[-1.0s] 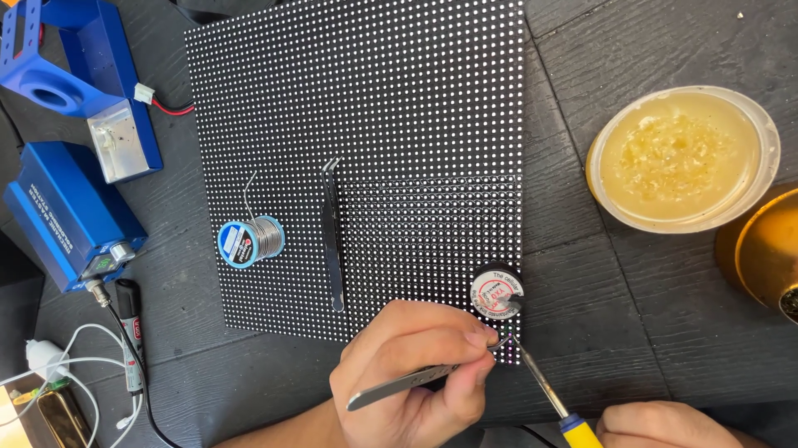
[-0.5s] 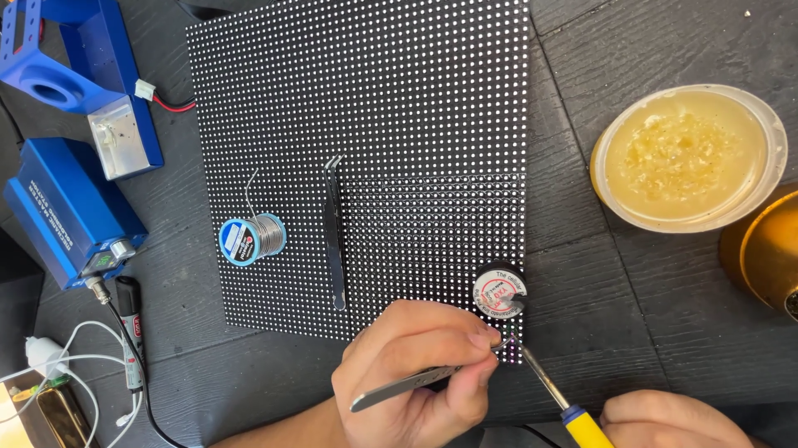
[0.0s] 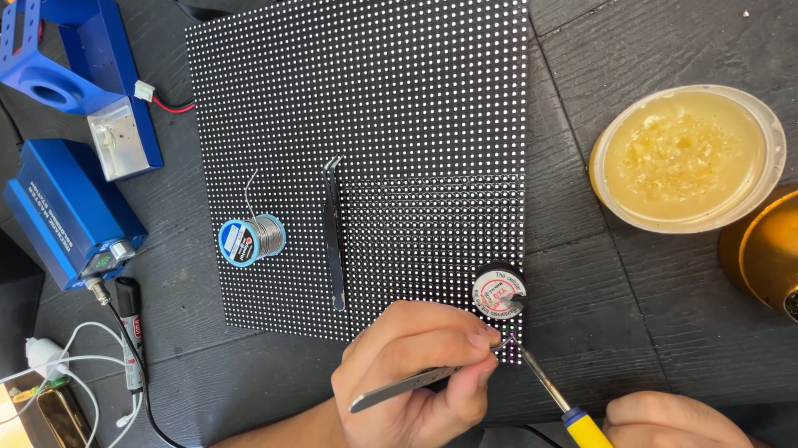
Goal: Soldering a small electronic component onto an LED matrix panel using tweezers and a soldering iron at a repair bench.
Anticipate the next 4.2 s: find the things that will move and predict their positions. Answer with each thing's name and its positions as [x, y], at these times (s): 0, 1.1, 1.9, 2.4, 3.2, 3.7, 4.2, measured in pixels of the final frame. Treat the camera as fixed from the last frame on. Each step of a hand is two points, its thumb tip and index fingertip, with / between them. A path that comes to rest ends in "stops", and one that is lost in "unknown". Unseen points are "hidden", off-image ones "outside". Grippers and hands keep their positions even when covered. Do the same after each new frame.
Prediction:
silver metal tweezers: [424, 377] [424, 380] [430, 383] [432, 384] [429, 401] [295, 352] [300, 363]
yellow and blue soldering iron: [583, 428] [580, 431] [584, 429] [586, 430] [599, 437] outside hidden
left hand: [486, 361]/[480, 349] [487, 363]/[482, 350] [489, 361]/[484, 351] [492, 363]/[486, 352] [497, 396]/[479, 365] [369, 384]/[324, 303] [308, 393]/[276, 419]
right hand: outside/[597, 431] outside/[595, 436] outside/[597, 432] outside/[600, 432] outside/[609, 443] outside unknown

